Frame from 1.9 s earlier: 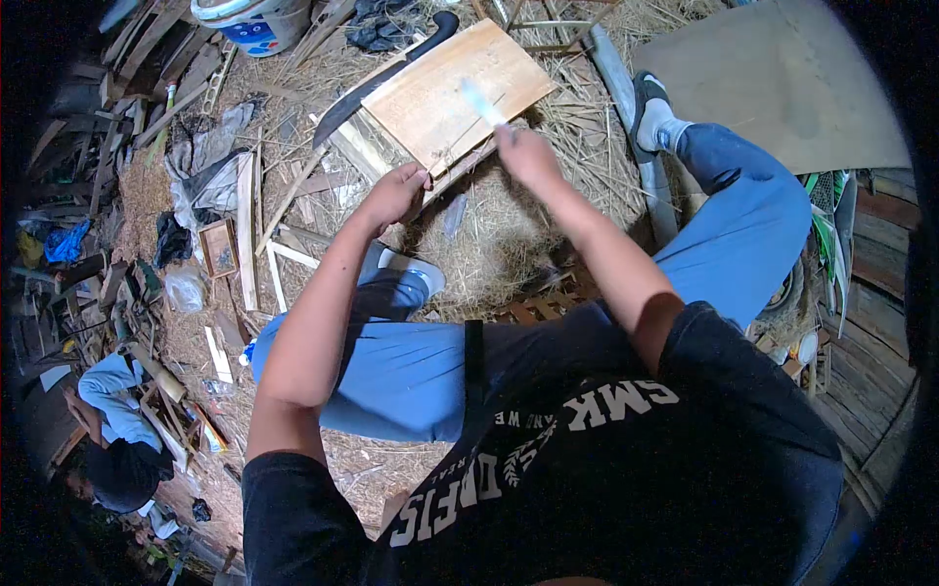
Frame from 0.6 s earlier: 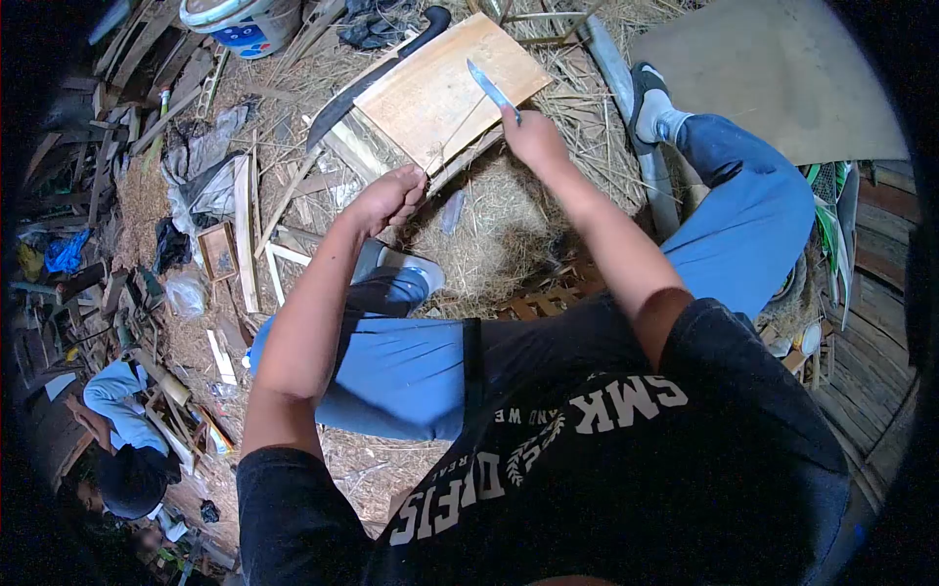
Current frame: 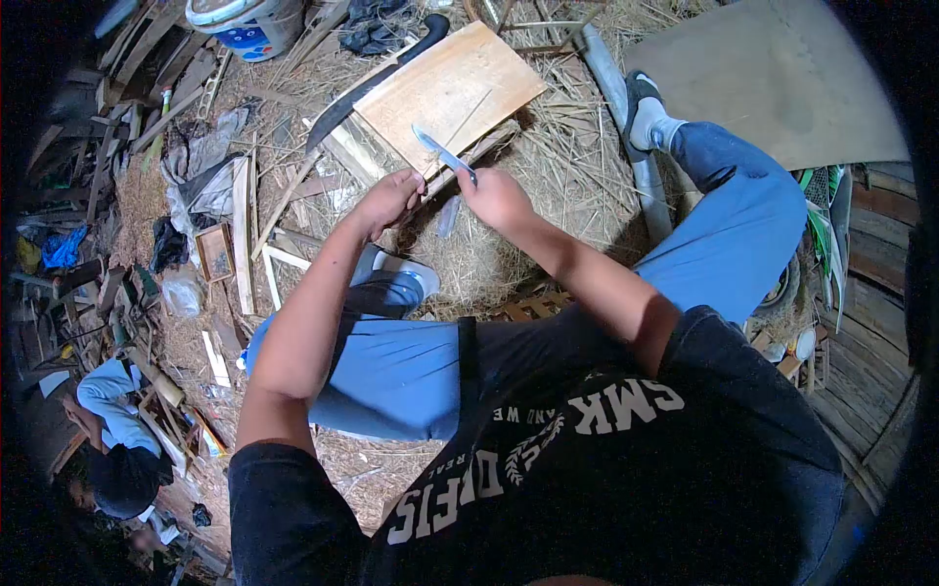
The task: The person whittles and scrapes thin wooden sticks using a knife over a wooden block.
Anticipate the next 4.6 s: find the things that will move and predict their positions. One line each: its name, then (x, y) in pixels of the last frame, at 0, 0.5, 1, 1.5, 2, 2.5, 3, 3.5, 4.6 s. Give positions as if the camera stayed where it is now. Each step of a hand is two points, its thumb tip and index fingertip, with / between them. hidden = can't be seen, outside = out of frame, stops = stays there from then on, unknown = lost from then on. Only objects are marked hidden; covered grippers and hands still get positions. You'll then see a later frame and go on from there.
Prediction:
small knife with black handle: (445, 154) (435, 158) (434, 163) (424, 167) (437, 157) (532, 83) (558, 5) outside outside
thin wooden stick: (452, 136) (453, 136) (451, 138) (452, 140) (451, 140) (445, 120) (371, 11) outside outside
left hand: (421, 177)/(422, 191) (419, 175)/(422, 193) (420, 176)/(420, 193) (419, 176)/(418, 194) (419, 174)/(420, 193) (418, 164)/(422, 180) (381, 31)/(399, 31) outside outside
right hand: (465, 165)/(483, 188) (456, 171)/(473, 189) (449, 175)/(465, 193) (441, 180)/(459, 199) (450, 169)/(464, 190) (539, 93)/(563, 109) (567, 42)/(588, 76) outside/(566, 23) (622, 19)/(627, 37)

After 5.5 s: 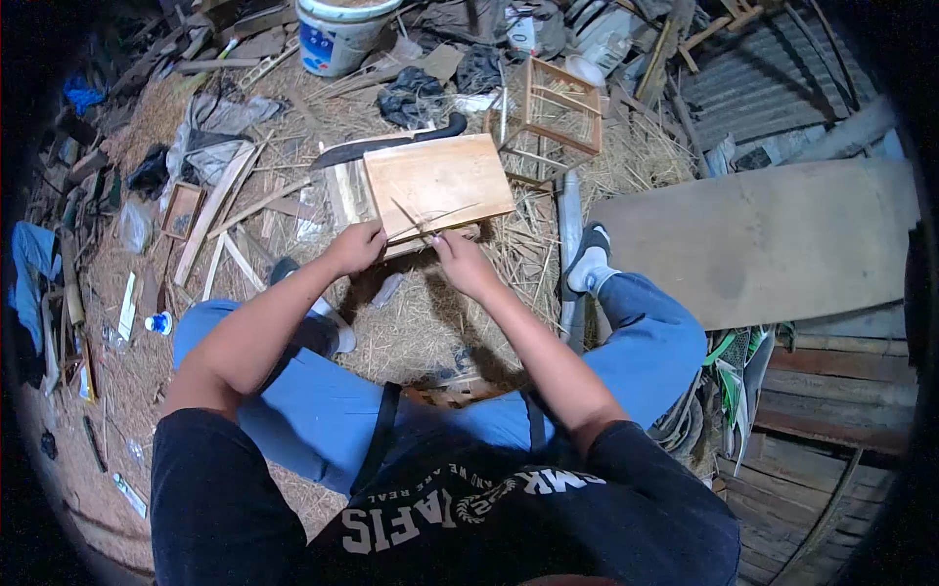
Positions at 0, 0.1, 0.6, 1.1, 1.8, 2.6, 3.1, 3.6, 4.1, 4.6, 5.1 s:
small knife with black handle: (417, 226) (403, 226) (391, 223) (528, 217) (419, 223) (482, 201) (489, 202) (477, 212) (425, 225) (468, 205) (404, 231)
right hand: (435, 240)/(443, 247) (417, 244)/(427, 250) (405, 243)/(417, 258) (533, 230)/(532, 247) (436, 238)/(445, 256) (497, 219)/(504, 239) (499, 220)/(508, 239) (490, 233)/(494, 251) (439, 240)/(450, 261) (477, 227)/(483, 247) (418, 244)/(431, 263)

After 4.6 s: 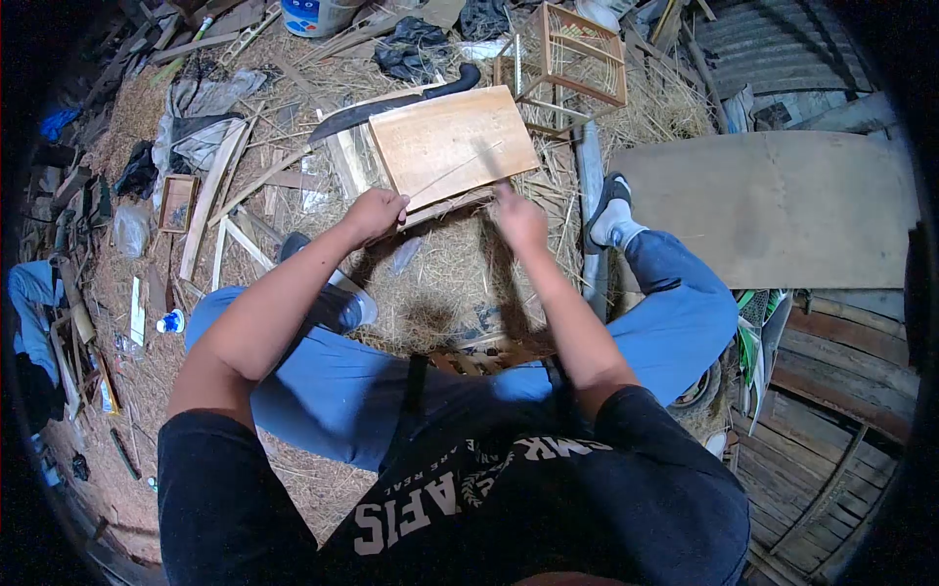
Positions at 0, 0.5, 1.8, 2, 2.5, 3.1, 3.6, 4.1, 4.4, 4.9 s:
small knife with black handle: (489, 164) (422, 199) (574, 160) (455, 176) (478, 156) (485, 163) (579, 145) (659, 48) (687, 37) (724, 55)
thin wooden stick: (449, 173) (448, 173) (449, 170) (450, 172) (448, 172) (450, 173) (451, 173) (552, 62) (636, 59) (682, 70)
left hand: (406, 198)/(397, 220) (407, 197)/(399, 219) (407, 196)/(399, 220) (407, 195)/(397, 220) (406, 195)/(397, 221) (407, 195)/(398, 220) (409, 195)/(400, 221) (500, 115)/(501, 135) (589, 109)/(586, 129) (631, 112)/(625, 130)
right hand: (500, 188)/(506, 208) (440, 213)/(454, 230) (575, 178)/(574, 199) (474, 193)/(482, 215) (497, 176)/(502, 200) (500, 184)/(506, 209) (569, 153)/(578, 173) (657, 69)/(640, 98) (661, 50)/(643, 61) (690, 60)/(680, 65)

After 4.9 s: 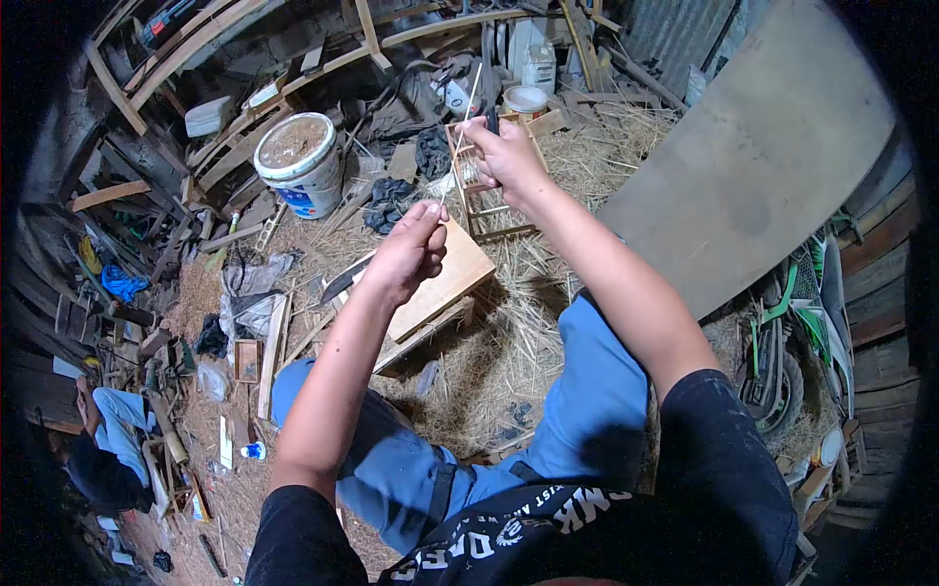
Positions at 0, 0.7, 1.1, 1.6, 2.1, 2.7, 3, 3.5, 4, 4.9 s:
small knife with black handle: (489, 91) (550, 69) (535, 67) (489, 72) (460, 86) (409, 162) (404, 183) (405, 181) (407, 179) (411, 191)
thin wooden stick: (459, 139) (478, 170) (460, 191) (437, 203) (423, 217) (411, 211) (406, 216) (402, 208) stops
left hand: (437, 204)/(443, 220) (450, 213)/(454, 229) (449, 205)/(457, 222) (435, 193)/(446, 212) (428, 188)/(439, 209) (419, 184)/(431, 190) (416, 196)/(429, 201) (409, 189)/(421, 198) (407, 192)/(417, 187) (402, 194)/(414, 195)
right hand: (463, 125)/(464, 134) (519, 99)/(522, 106) (501, 106)/(508, 114) (464, 126)/(469, 135) (445, 151)/(451, 158) (443, 176)/(457, 185) (435, 195)/(454, 193) (491, 119)/(499, 127) (437, 193)/(471, 190) (442, 200)/(467, 196)

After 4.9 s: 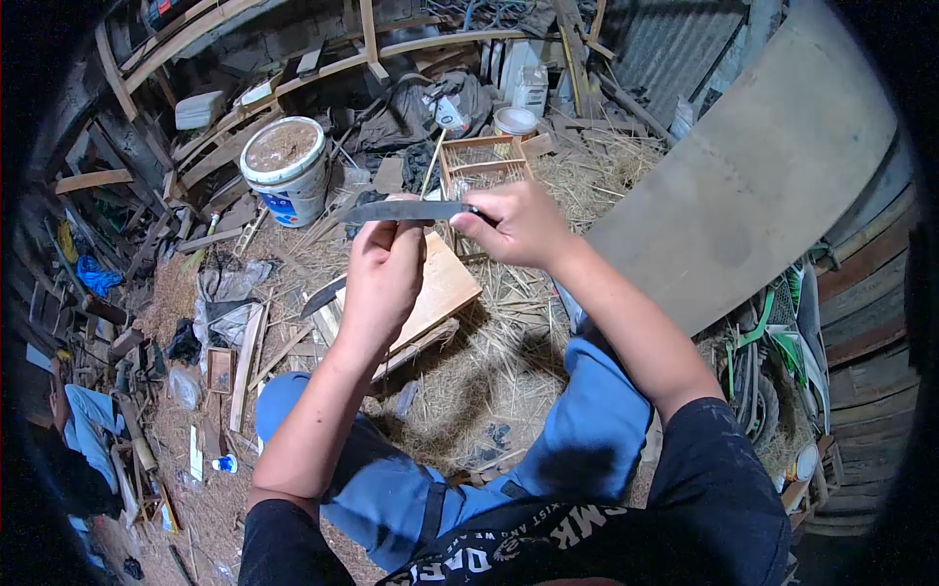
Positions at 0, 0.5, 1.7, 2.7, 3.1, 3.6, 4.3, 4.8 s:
small knife with black handle: (421, 211) hidden hidden (416, 245) (483, 160) (442, 225) (540, 130) (431, 208)
thin wooden stick: (411, 227) (402, 234) (418, 232) (426, 254) (423, 254) (440, 235) (462, 248) (422, 236)
left hand: (417, 214)/(428, 216) (408, 210)/(419, 227) (425, 221)/(434, 241) (431, 244)/(441, 249) (424, 228)/(441, 248) (447, 233)/(458, 234) (465, 240)/(471, 256) (428, 230)/(441, 237)
right hand: (454, 224)/(477, 221) (504, 153)/(507, 162) (485, 159)/(505, 191) (462, 245)/(496, 242) (511, 190)/(517, 201) (479, 244)/(515, 250) (550, 150)/(564, 182) (466, 223)/(495, 236)

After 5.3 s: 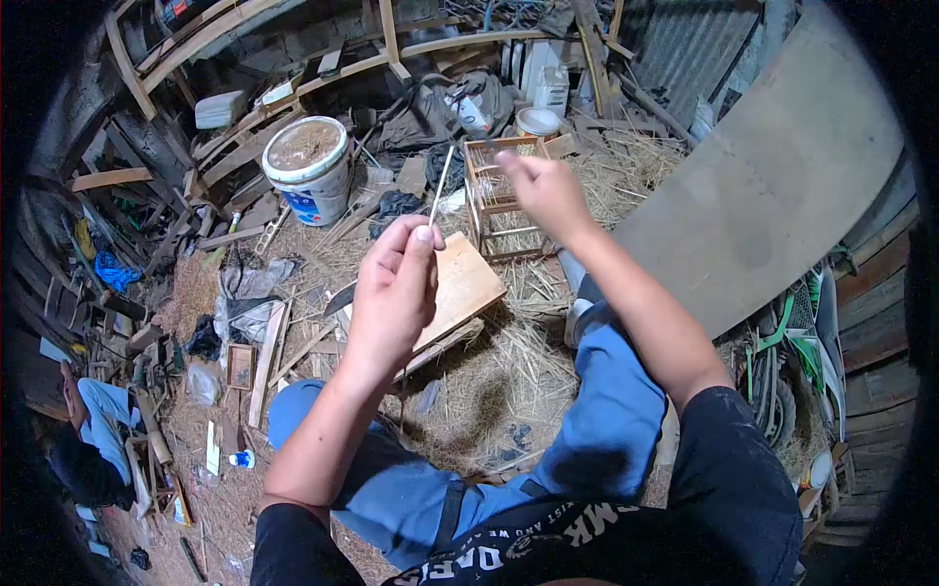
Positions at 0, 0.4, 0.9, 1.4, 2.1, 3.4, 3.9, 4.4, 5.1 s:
small knife with black handle: (443, 203) (428, 200) (425, 217) (423, 235) (446, 241) (460, 191) (449, 206) (551, 137) (526, 143)
thin wooden stick: (425, 243) (404, 239) (405, 235) (416, 255) (452, 254) (436, 246) (432, 248) (462, 266) (405, 244)
left hand: (428, 226)/(441, 242) (408, 229)/(422, 232) (414, 230)/(424, 233) (425, 243)/(435, 240) (453, 253)/(462, 247) (438, 229)/(449, 244) (437, 235)/(453, 246) (467, 249)/(477, 269) (388, 218)/(399, 214)
right hand: (494, 167)/(506, 185) (455, 220)/(477, 223) (457, 199)/(493, 204) (457, 247)/(489, 242) (481, 254)/(518, 248) (487, 217)/(519, 230) (479, 230)/(508, 243) (559, 157)/(571, 184) (547, 166)/(547, 209)

